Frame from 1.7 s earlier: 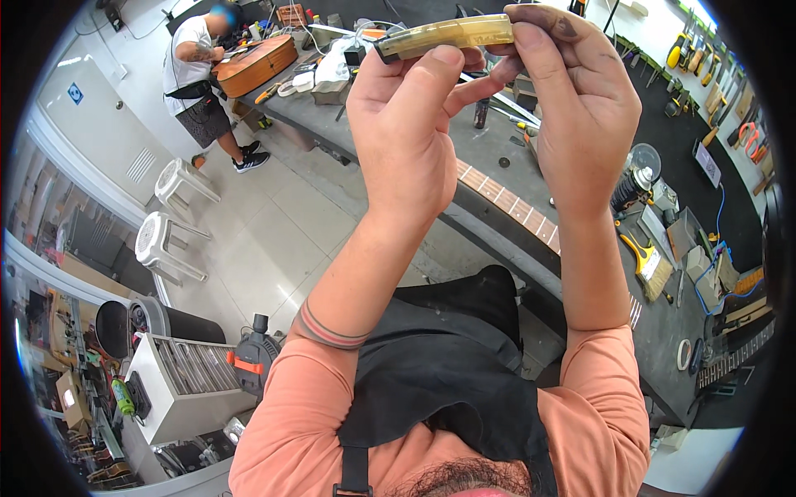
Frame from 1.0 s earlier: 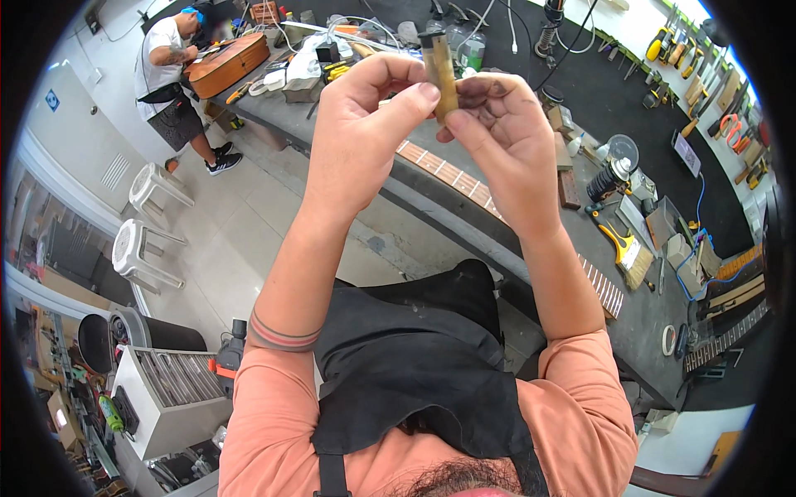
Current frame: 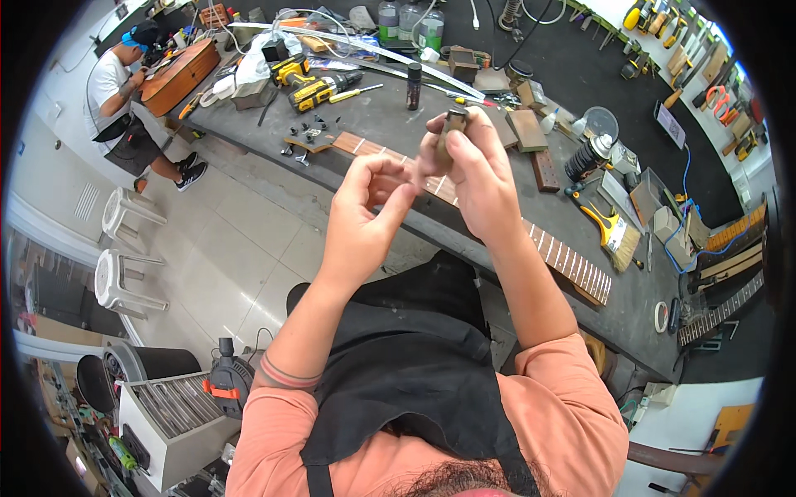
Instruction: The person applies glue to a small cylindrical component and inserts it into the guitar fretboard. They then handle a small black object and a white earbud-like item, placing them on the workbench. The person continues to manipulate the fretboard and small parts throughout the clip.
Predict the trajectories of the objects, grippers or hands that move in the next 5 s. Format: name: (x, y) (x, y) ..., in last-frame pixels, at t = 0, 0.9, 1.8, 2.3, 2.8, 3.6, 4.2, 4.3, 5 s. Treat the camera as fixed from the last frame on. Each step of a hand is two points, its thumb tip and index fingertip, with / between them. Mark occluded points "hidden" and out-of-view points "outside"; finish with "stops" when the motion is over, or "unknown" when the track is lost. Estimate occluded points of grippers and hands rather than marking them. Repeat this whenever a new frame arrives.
curved amber tool with dark tip: (450, 137) (421, 153) (507, 144) (627, 217) (692, 247) hidden hidden hidden hidden
left hand: (415, 190)/(404, 173) (416, 246)/(431, 237) (420, 247)/(428, 244) (452, 237)/(457, 237) (444, 237)/(452, 240) (454, 240)/(468, 235) (432, 198)/(433, 177) (427, 198)/(429, 174) (411, 170)/(407, 162)
right hand: (453, 136)/(432, 129) (426, 141)/(403, 161) (484, 142)/(492, 156) (620, 220)/(622, 211) (686, 242)/(691, 244) (689, 244)/(687, 247) (630, 288)/(636, 275) (630, 289)/(636, 276) (637, 284)/(636, 276)

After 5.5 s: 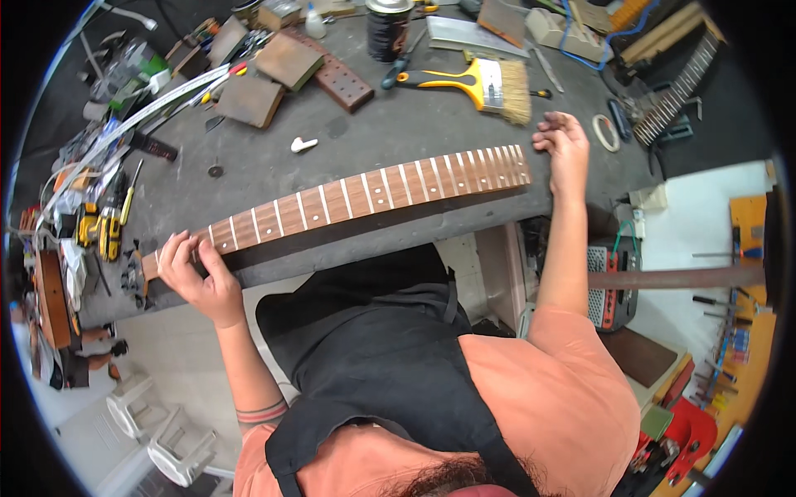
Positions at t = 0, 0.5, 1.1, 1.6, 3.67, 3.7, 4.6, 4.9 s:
left hand: (202, 241)/(195, 238) (202, 245)/(205, 234) (199, 240)/(202, 233) (197, 179)/(191, 168) (530, 217)/(530, 213) (532, 217)/(531, 213) (530, 200)/(532, 199) (530, 196)/(532, 197)
right hand: (552, 131)/(547, 114) (560, 116)/(554, 111) (552, 118)/(546, 106) (552, 123)/(549, 106) (597, 422)/(601, 420) (597, 419)/(601, 417) (586, 409)/(587, 406) (586, 409)/(586, 407)

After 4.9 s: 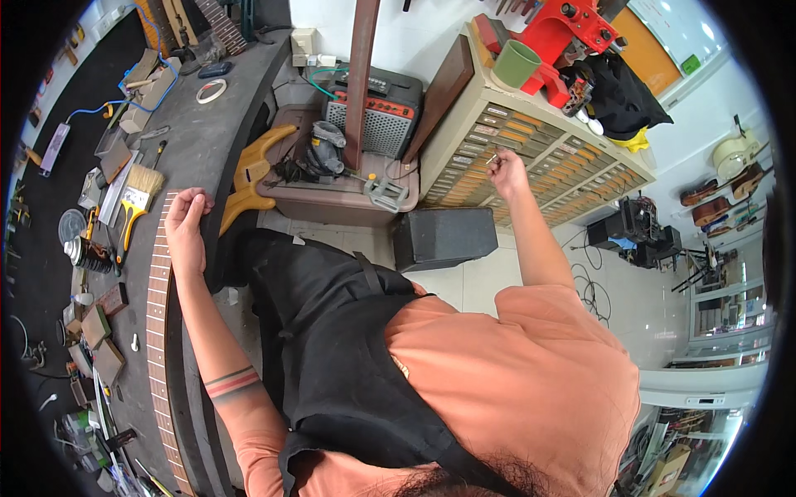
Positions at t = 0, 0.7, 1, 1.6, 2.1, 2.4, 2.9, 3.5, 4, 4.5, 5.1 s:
left hand: (199, 195)/(203, 192) (200, 195)/(204, 192) (199, 196)/(202, 193) (198, 195)/(201, 191) (197, 196)/(200, 193) (196, 196)/(200, 193) (196, 196)/(200, 192) (195, 196)/(198, 192) (198, 195)/(202, 192) (187, 311)/(186, 306) (179, 441)/(160, 443)
right hand: (499, 151)/(498, 151) (497, 151)/(493, 147) (506, 146)/(503, 144) (496, 154)/(495, 156) (493, 153)/(492, 154) (494, 154)/(493, 157) (501, 163)/(500, 165) (484, 148)/(486, 143) (481, 158)/(487, 149) (347, 160)/(330, 162) (182, 141)/(177, 144)

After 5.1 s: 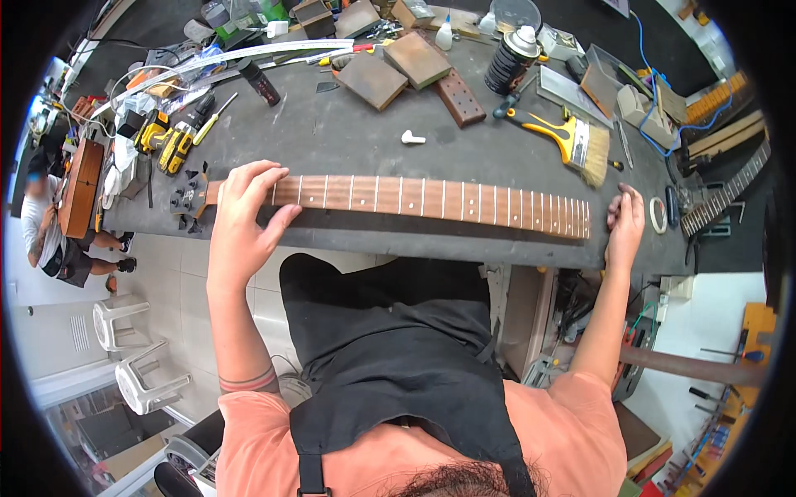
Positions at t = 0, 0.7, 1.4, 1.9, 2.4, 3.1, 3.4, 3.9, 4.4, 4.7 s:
small black bottle: (262, 86) (262, 86) (266, 72) (329, 104) (344, 223) (413, 239) (406, 257) (354, 279) (350, 258) (358, 270)
black bottle cap: (249, 70) (249, 70) (258, 56) (343, 69) (362, 201) (436, 217) (428, 240) (366, 261) (379, 224) (378, 263)
left hand: (293, 203)/(283, 174) (288, 175)/(293, 171) (287, 77)/(272, 79) (349, 124)/(335, 117) (357, 247)/(332, 215) (446, 268)/(427, 231) (434, 283)/(435, 265) (347, 286)/(393, 284) (376, 281)/(374, 259) (375, 292)/(385, 279)
right hand: (626, 198)/(622, 187) (622, 202)/(624, 188) (626, 199)/(628, 187) (634, 171)/(636, 161) (399, 81)/(388, 89) (420, 145)/(463, 197) (419, 172)/(455, 213) (358, 243)/(367, 220) (394, 244)/(392, 201) (416, 261)/(386, 261)

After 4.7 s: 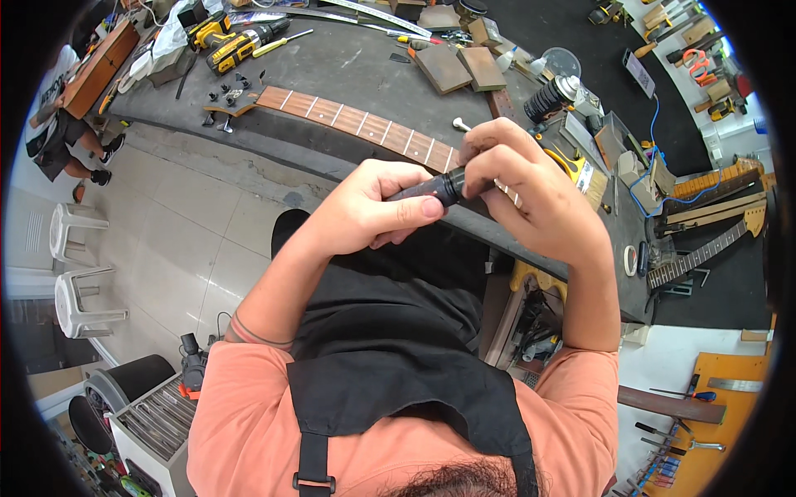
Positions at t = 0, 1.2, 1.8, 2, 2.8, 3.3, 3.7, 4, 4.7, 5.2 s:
small black bottle: (425, 193) (435, 200) (411, 175) (379, 88) (366, 39) (383, 38) stops
black bottle cap: (464, 180) (510, 180) (504, 186) (545, 183) (599, 243) (533, 145) (408, 90) (345, 59) (344, 67) (344, 67)
wide yellow-handled paintbrush: (581, 175) (581, 175) (581, 175) (581, 175) (581, 175) (581, 175) (581, 175) (581, 175) (632, 187) (602, 203)
left hand: (441, 212)/(438, 214) (447, 214)/(449, 212) (431, 203)/(432, 167) (395, 107)/(387, 91) (382, 44)/(365, 41) (417, 75)/(418, 53) (408, 110)/(423, 79) (346, 77)/(350, 55) (305, 51)/(299, 42) (385, 82)/(374, 81)
right hand: (483, 196)/(473, 180) (506, 202)/(520, 157) (499, 208)/(506, 163) (537, 201)/(549, 166) (596, 243)/(605, 236) (521, 161)/(530, 135) (463, 145)/(469, 110) (558, 175)/(562, 163) (630, 194)/(635, 178) (596, 203)/(592, 185)

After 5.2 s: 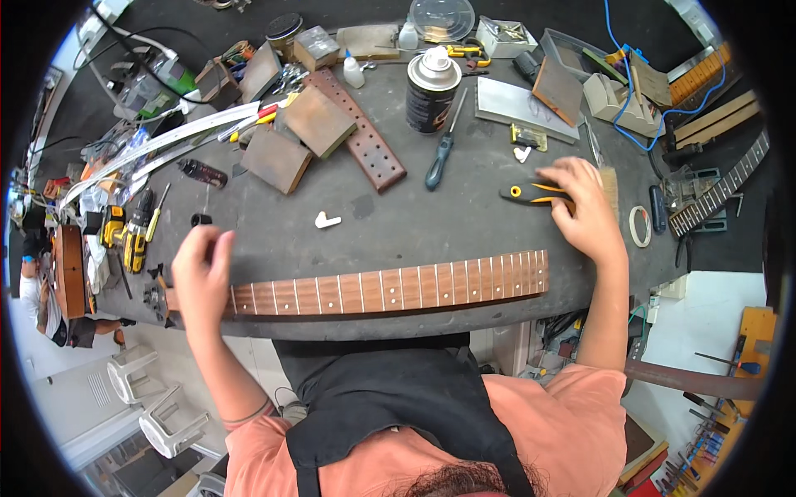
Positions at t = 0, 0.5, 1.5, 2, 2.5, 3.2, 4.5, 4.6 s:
wide yellow-handled paintbrush: (572, 195) (596, 199) (576, 198) stops
left hand: (227, 235)/(218, 241) (335, 274)/(327, 260) unknown
right hand: (563, 199)/(551, 176) (528, 162)/(523, 150) (366, 332)/(356, 331) (441, 303)/(431, 303) (566, 277)/(564, 270) (558, 278)/(556, 273) stops

